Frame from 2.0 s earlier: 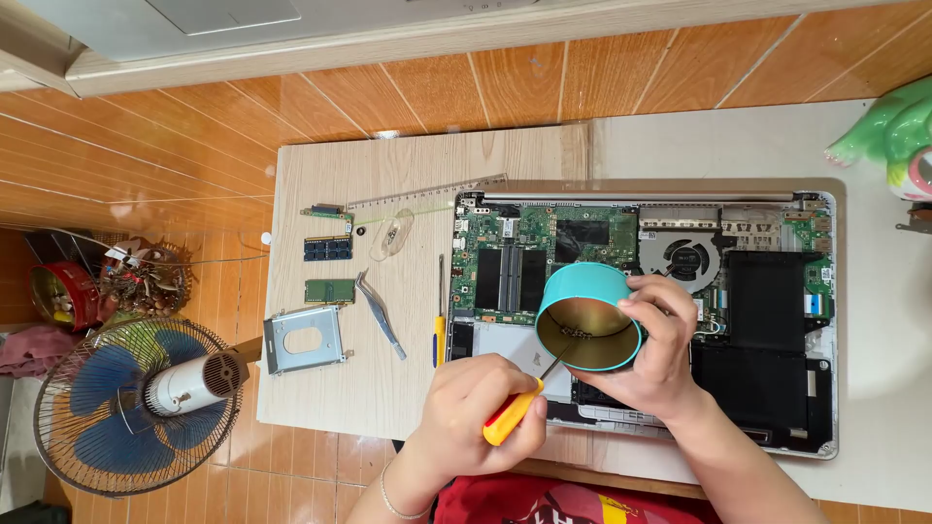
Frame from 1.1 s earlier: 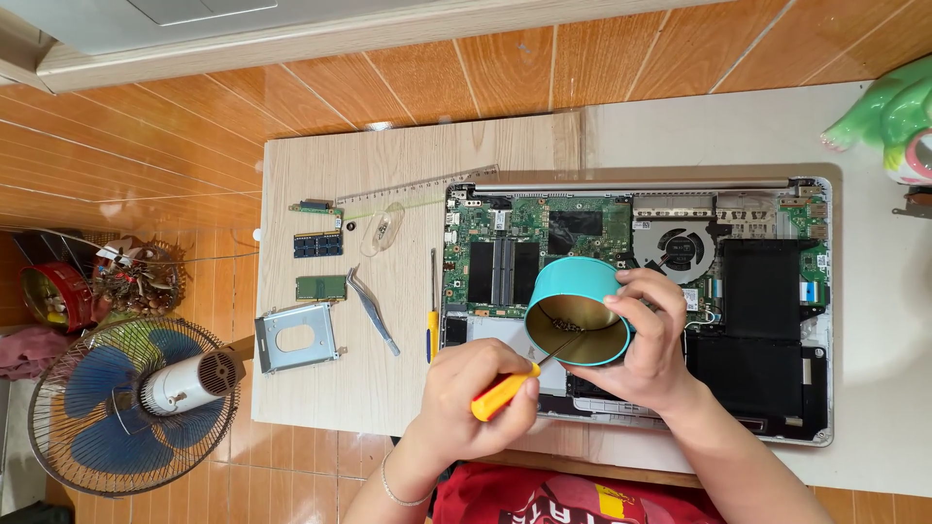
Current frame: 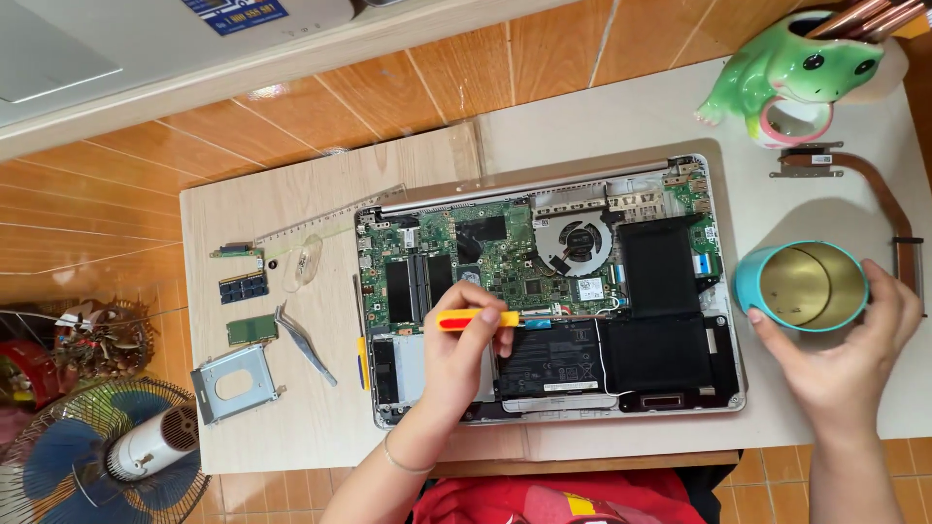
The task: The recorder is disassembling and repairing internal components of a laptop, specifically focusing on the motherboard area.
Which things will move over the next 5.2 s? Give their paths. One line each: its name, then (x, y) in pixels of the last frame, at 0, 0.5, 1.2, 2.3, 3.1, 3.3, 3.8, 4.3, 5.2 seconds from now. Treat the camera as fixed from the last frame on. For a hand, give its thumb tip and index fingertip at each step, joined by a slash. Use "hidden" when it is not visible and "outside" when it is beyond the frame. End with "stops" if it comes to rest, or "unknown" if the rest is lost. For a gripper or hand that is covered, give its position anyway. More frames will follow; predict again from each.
yellow and red screwdriver: (491, 319) (492, 304) (514, 297) (517, 299) (519, 303) (519, 305) (486, 310) (488, 311) (529, 335)
left hand: (494, 310)/(495, 314) (493, 295)/(498, 297) (521, 291)/(521, 292) (526, 293)/(526, 291) (528, 298)/(527, 298) (528, 299)/(527, 299) (495, 303)/(494, 300) (496, 305)/(495, 304) (546, 329)/(535, 324)
right hand: (757, 313)/(863, 274) (602, 374)/(618, 324) (565, 363)/(599, 294) (568, 357)/(597, 295) (569, 355)/(599, 296) (569, 356)/(601, 296) (576, 352)/(604, 299) stops

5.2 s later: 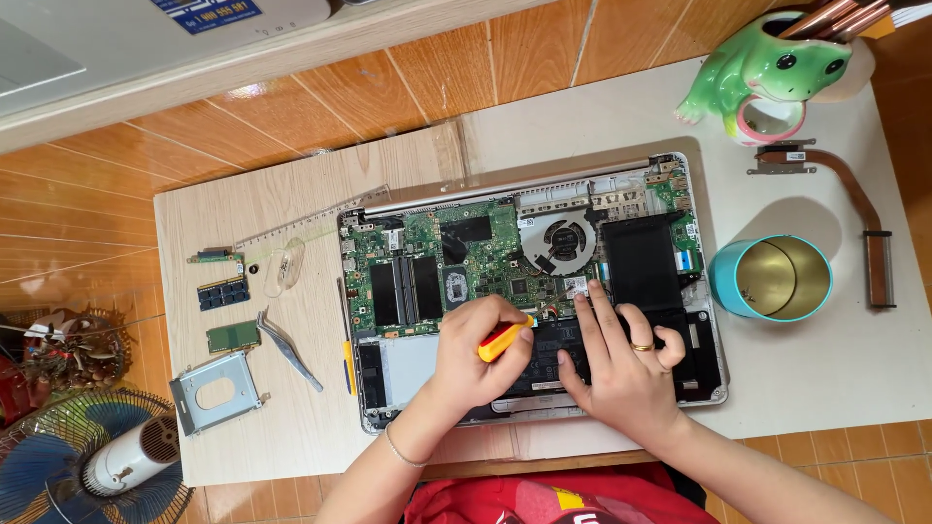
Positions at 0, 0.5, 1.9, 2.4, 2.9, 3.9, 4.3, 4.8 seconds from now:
yellow and red screwdriver: (510, 336) (506, 337) (518, 294) (515, 303) (506, 289) (505, 284) stops
left hand: (527, 330)/(516, 325) (523, 332)/(513, 325) (535, 288)/(527, 287) (531, 300)/(522, 297) (517, 284)/(517, 287) (513, 275)/(514, 282) stops

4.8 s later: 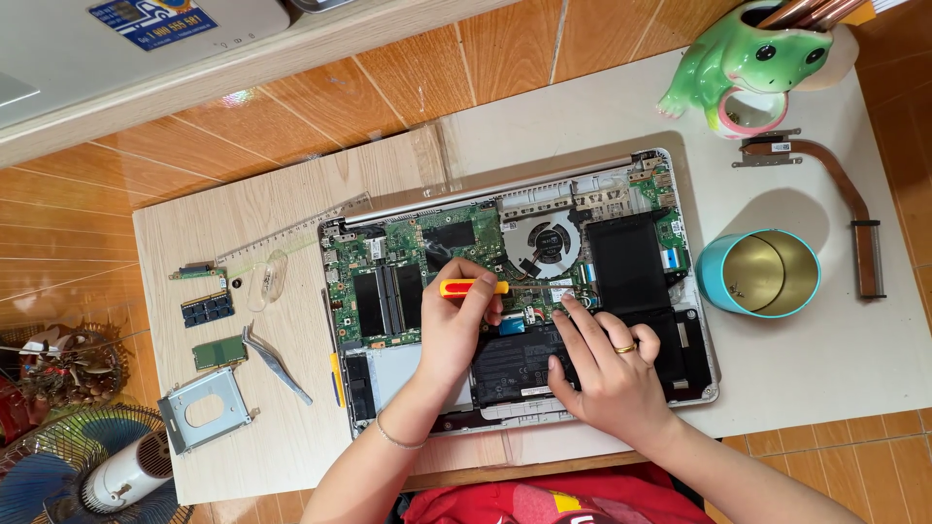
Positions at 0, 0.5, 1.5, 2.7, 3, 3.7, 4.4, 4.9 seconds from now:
yellow and red screwdriver: (485, 287) (486, 290) (496, 307) (540, 303) (518, 328) stops
left hand: (490, 277)/(491, 285) (493, 281)/(493, 288) (507, 298)/(501, 298) (567, 305)/(550, 291) (535, 321)/(526, 313) stops

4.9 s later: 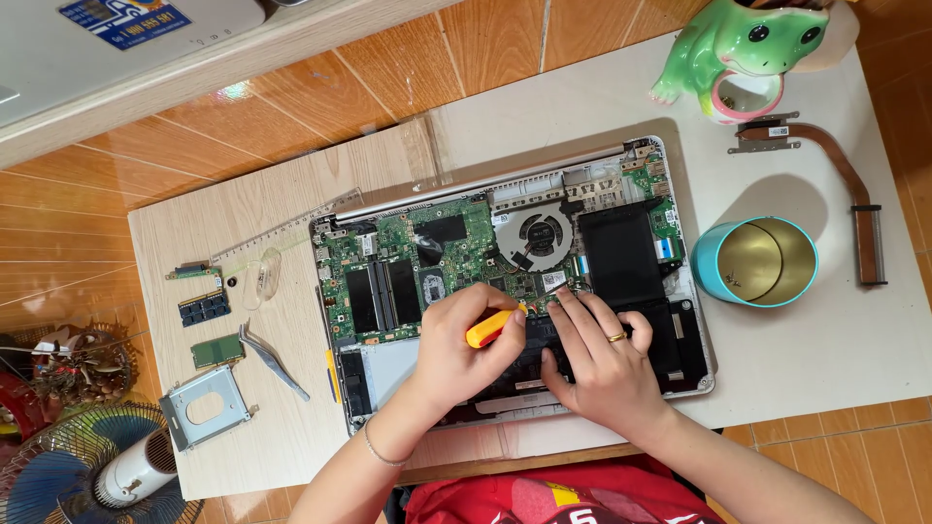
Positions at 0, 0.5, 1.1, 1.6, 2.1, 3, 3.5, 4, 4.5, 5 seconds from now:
yellow and red screwdriver: (501, 325) (506, 323) (515, 322) (528, 316) (564, 302) hidden hidden hidden hidden hidden
left hand: (519, 316)/(507, 312) (525, 316)/(514, 311) (539, 312)/(526, 307) (554, 306)/(536, 303) (585, 300)/(559, 289) (617, 313)/(615, 260) (635, 336)/(623, 299) (634, 328)/(596, 284) (633, 332)/(632, 296) (620, 319)/(609, 273)

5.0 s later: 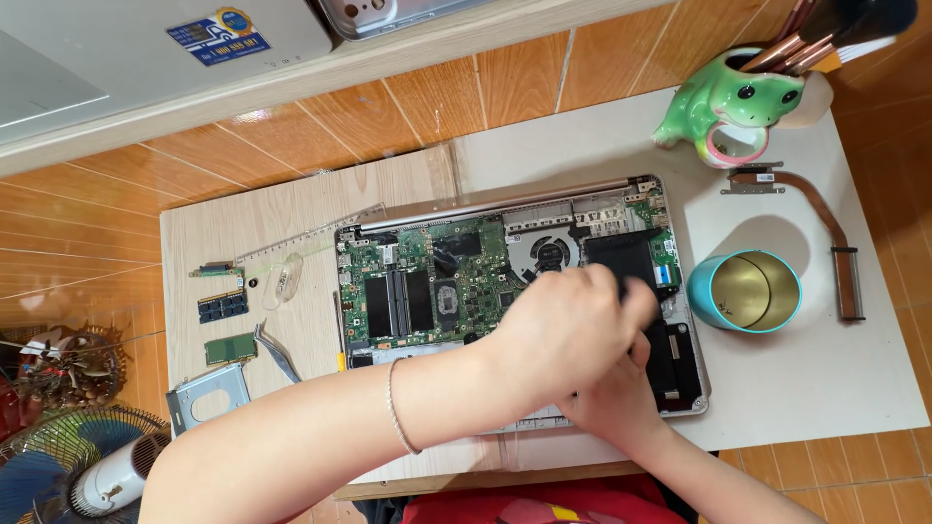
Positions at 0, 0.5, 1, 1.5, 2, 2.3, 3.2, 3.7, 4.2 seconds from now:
yellow and red screwdriver: hidden hidden hidden hidden hidden hidden (557, 414) (540, 405) (542, 405)
left hand: (623, 332)/(613, 290) (625, 336)/(654, 272) (636, 350)/(649, 320) (608, 355)/(602, 340) (607, 324)/(600, 318) (588, 337)/(581, 333) (546, 424)/(570, 402) (533, 413)/(553, 388) (534, 413)/(549, 388)
right hand: (552, 379)/(560, 342) (552, 379)/(561, 338) (551, 376)/(561, 335) (552, 380)/(564, 336) (557, 371)/(567, 354) (561, 374)/(573, 357) (606, 321)/(602, 308) (586, 323)/(593, 314) (591, 325)/(598, 312)

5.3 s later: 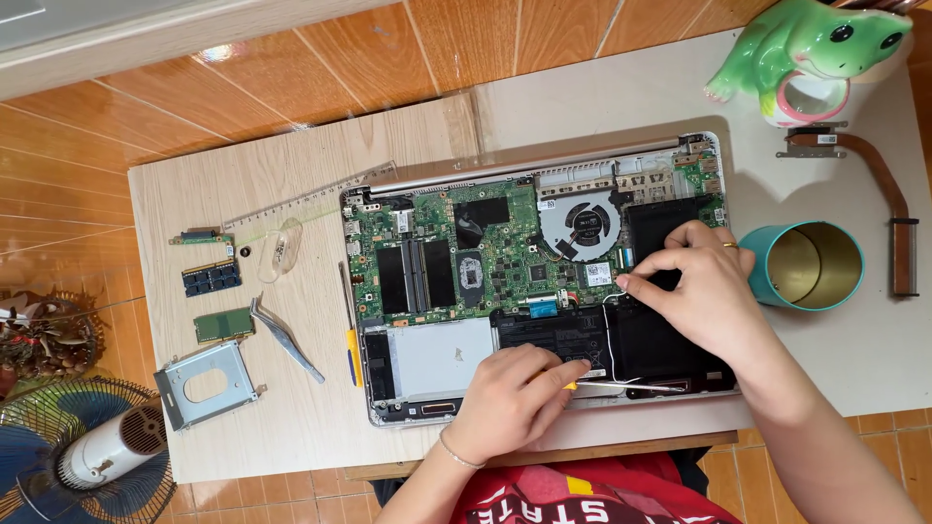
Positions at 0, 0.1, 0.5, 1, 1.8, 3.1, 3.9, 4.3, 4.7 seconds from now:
yellow and red screwdriver: (577, 384) (575, 383) (576, 382) (578, 382) (577, 382) (578, 384) (577, 382) (579, 395) (383, 397)
left hand: (569, 389)/(585, 365) (570, 389)/(585, 364) (571, 388)/(585, 363) (572, 387)/(586, 362) (572, 387)/(585, 363) (572, 390)/(586, 366) (571, 388)/(584, 365) (568, 398)/(583, 376) (386, 384)/(375, 357)
right hand: (623, 286)/(635, 277) (623, 287)/(636, 278) (622, 290)/(638, 283) (620, 288)/(636, 283) (620, 284)/(638, 281) (647, 305)/(634, 284) (630, 315)/(625, 290) (632, 315)/(623, 299) (714, 366)/(723, 343)

